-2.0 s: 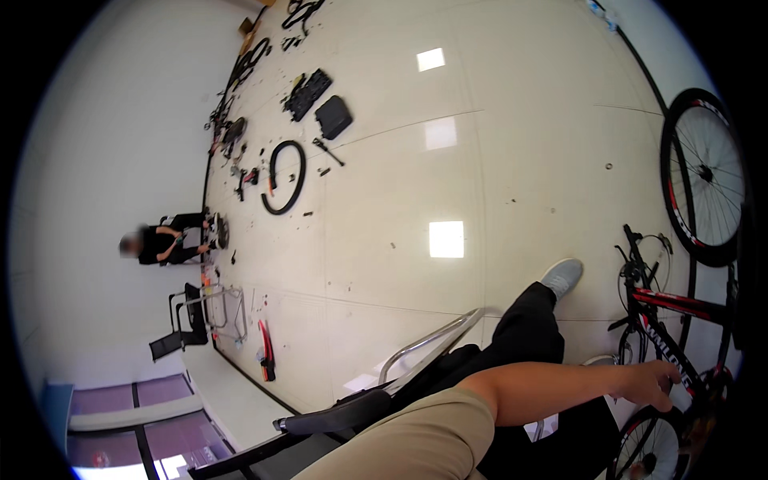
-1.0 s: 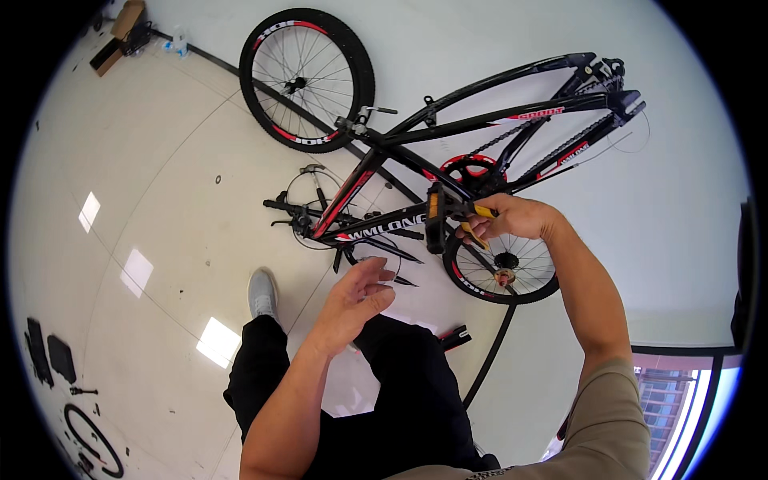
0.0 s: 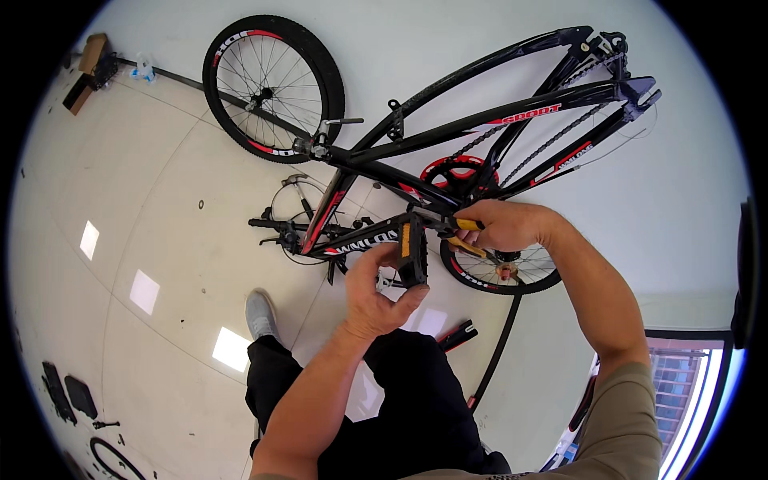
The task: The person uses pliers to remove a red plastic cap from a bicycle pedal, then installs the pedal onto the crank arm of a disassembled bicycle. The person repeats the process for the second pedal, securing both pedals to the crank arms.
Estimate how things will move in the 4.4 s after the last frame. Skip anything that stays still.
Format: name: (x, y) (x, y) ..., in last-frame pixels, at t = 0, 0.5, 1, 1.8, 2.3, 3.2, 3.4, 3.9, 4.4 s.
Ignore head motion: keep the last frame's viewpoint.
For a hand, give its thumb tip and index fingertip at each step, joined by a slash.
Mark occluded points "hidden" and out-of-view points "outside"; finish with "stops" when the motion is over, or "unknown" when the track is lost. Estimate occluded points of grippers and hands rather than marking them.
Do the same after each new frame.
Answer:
yellow-handled pliers: (457, 229) (457, 248) (455, 241) (459, 230) (457, 231) (455, 220) (461, 219) (499, 294) (466, 394)
black bicycle pedal: (412, 250) (414, 250) (414, 250) (413, 251) (413, 250) (395, 253) (397, 253) (408, 248) (408, 248)
left hand: (426, 285)/(397, 246) (423, 289)/(402, 262) (421, 291)/(400, 261) (425, 289)/(410, 271) (427, 288)/(412, 270) (415, 283)/(409, 272) (419, 280)/(413, 267) (390, 268)/(383, 243) (317, 320)/(310, 301)
right hand: (477, 240)/(463, 244) (471, 263)/(449, 259) (470, 250)/(452, 247) (475, 239)/(465, 245) (469, 238)/(465, 250) (473, 226)/(473, 239) (476, 221)/(475, 236) (512, 320)/(484, 298) (464, 404)/(465, 392)

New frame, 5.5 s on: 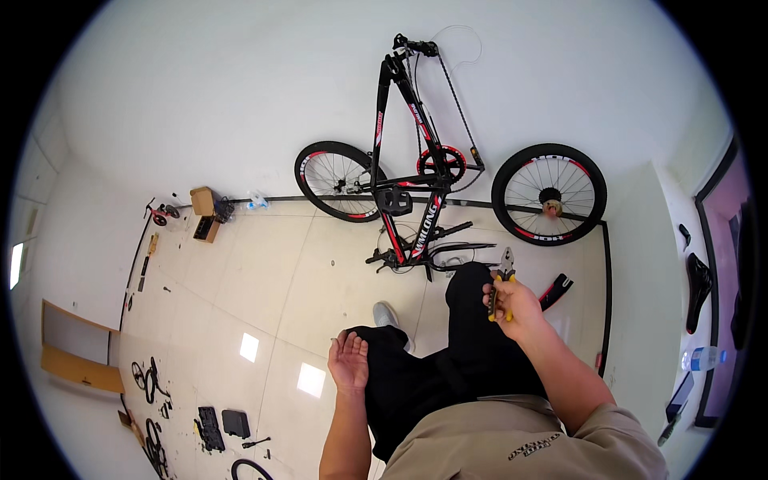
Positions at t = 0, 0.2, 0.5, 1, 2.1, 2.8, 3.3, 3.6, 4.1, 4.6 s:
yellow-handled pliers: (503, 284) (481, 280) (466, 285) (454, 242) (419, 220) (417, 216) (420, 214) (420, 213) (421, 224) (427, 223)
left hand: (333, 339)/(345, 333) (336, 336)/(346, 331) (337, 335)/(348, 330) (344, 319)/(347, 315) (354, 331)/(351, 322) (359, 330)/(353, 322) (359, 331)/(353, 322) (358, 332)/(354, 323) (362, 330)/(356, 320) (366, 328)/(362, 318)
right hand: (499, 282)/(493, 274) (478, 277)/(476, 276) (461, 291)/(458, 287) (461, 255)/(454, 252) (416, 232)/(401, 215) (416, 226)/(400, 219) (415, 225)/(399, 215) (415, 221)/(400, 215) (418, 232)/(410, 232) (430, 229)/(428, 235)

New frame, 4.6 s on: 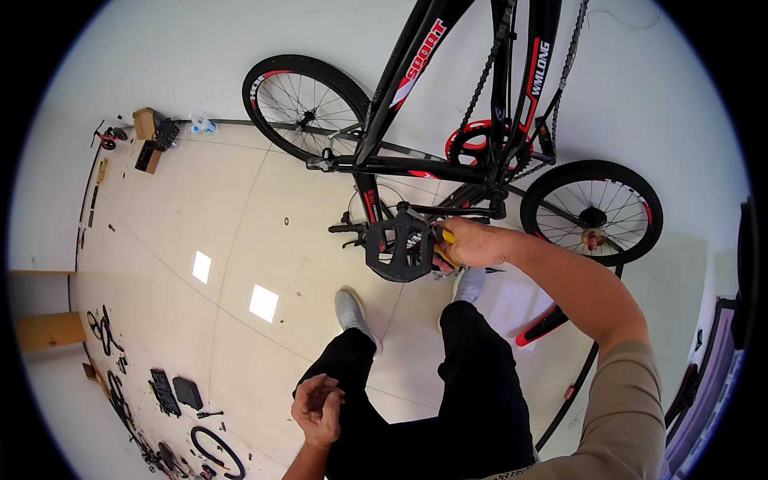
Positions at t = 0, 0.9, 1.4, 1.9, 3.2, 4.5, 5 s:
yellow-handled pliers: (443, 238) (481, 241) (465, 238) (449, 234) hidden (448, 230) (447, 227)
black bicycle pedal: (400, 247) (382, 256) (369, 242) (376, 242) (358, 239) (368, 246) (366, 244)
left hand: (331, 393)/(325, 376) (388, 253)/(405, 239) (379, 243)/(394, 232) (383, 250)/(387, 224) (385, 245)/(381, 223) (392, 248)/(392, 223) (392, 243)/(392, 219)
right hand: (446, 250)/(440, 257) (493, 255)/(480, 258) (469, 248)/(454, 243) (446, 260)/(435, 244) (428, 251)/(418, 229) (456, 252)/(434, 240) (454, 252)/(430, 235)

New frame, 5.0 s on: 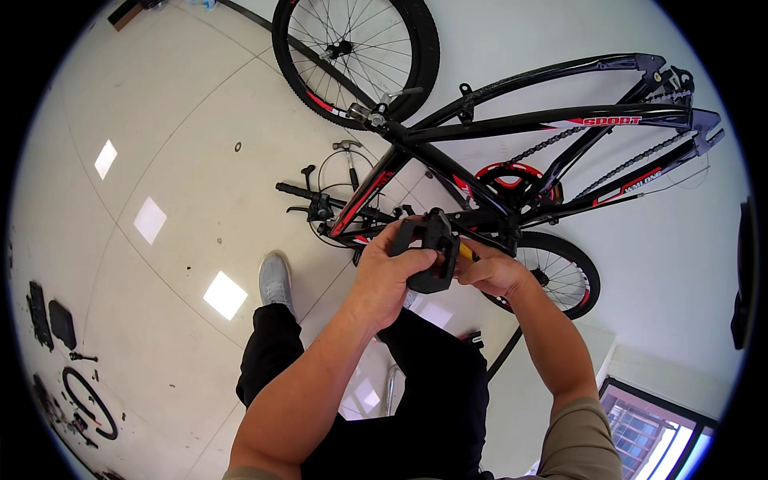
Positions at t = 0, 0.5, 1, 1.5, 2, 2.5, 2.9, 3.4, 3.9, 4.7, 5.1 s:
yellow-handled pliers: (464, 252) (464, 251) (460, 251) (430, 242) (395, 232) (443, 252) (477, 268) (488, 231) (490, 212) (480, 239) (491, 305)
black bicycle pedal: (427, 254) (425, 253) (422, 253) (422, 259) (416, 268) (422, 257) (426, 252) (430, 247) (434, 246) (430, 252) (424, 249)
left hand: (430, 254)/(428, 222) (431, 259)/(425, 219) (429, 260)/(418, 219) (422, 244)/(415, 234) (415, 247)/(420, 236) (418, 241)/(419, 230) (431, 247)/(420, 224) (435, 250)/(424, 221) (442, 251)/(432, 220) (423, 245)/(418, 221) (413, 230)/(414, 216)
right hand: (466, 281)/(436, 248) (465, 281)/(437, 251) (459, 275)/(441, 255) (439, 268)/(420, 239) (414, 263)/(386, 228) (428, 282)/(415, 256) (488, 294)/(470, 278) (517, 239)/(507, 248) (526, 211)/(501, 216) (500, 256)/(494, 254) (508, 336)/(479, 310)

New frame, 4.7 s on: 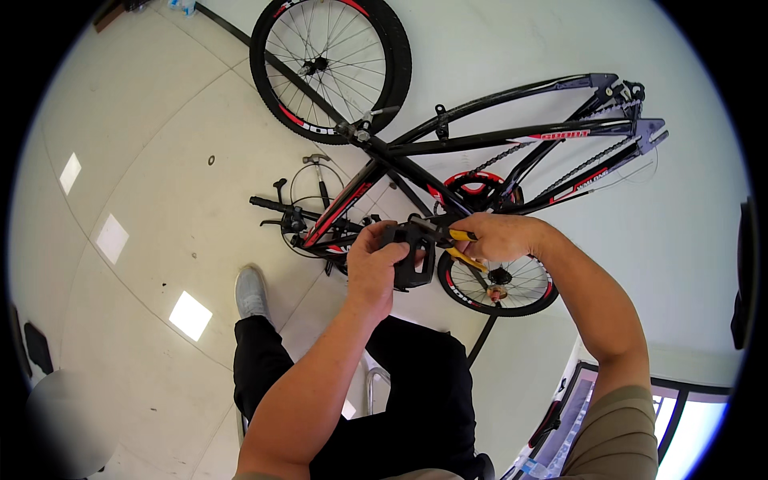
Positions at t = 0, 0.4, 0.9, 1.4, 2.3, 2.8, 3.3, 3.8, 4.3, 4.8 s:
yellow-handled pliers: (452, 240) (467, 296) (356, 334) (296, 327) (288, 322) (284, 322) (291, 320) (338, 323) (426, 374) (438, 399)
black bicycle pedal: (408, 254) (403, 252) (385, 249) (372, 248) (387, 243) (391, 244) (401, 240) (415, 241) stops
left hand: (404, 248)/(397, 227) (396, 234)/(394, 222) (325, 228)/(331, 225) (369, 205)/(349, 206) (390, 200)/(384, 208) (389, 202)/(384, 214) (371, 191)/(367, 205) outside/(220, 468) outside outside
right hand: (471, 253)/(465, 252) (486, 322)/(457, 302) (371, 364)/(338, 351) (324, 341)/(310, 335) (315, 340)/(301, 331) (310, 337)/(298, 330) (315, 338)/(305, 330) (338, 350)/(332, 343) (419, 381)/(408, 367) (440, 399)/(430, 392)

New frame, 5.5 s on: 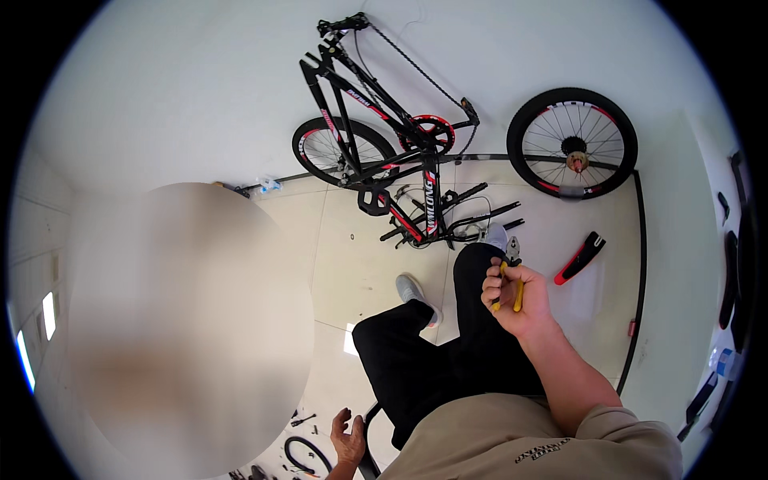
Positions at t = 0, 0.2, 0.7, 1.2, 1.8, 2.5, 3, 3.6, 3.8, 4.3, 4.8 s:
yellow-handled pliers: (509, 276) (512, 278) (509, 284) (499, 277) (493, 278) (503, 283) (510, 283) (509, 282) (509, 282) (506, 285) (503, 276)
left hand: (359, 419)/(346, 410) (359, 419)/(347, 411) (356, 418)/(346, 411) (352, 412)/(348, 407) (358, 400)/(354, 397) (354, 417)/(349, 410) (363, 418)/(357, 413) stops
right hand: (506, 269)/(499, 261) (510, 271)/(503, 262) (505, 277)/(497, 269) (491, 268)/(489, 273) (485, 265)/(484, 270) (500, 271)/(495, 271) (506, 271)/(497, 270) (503, 273)/(497, 271) (504, 273)/(497, 272) (504, 276)/(496, 274) (495, 277)/(488, 271)

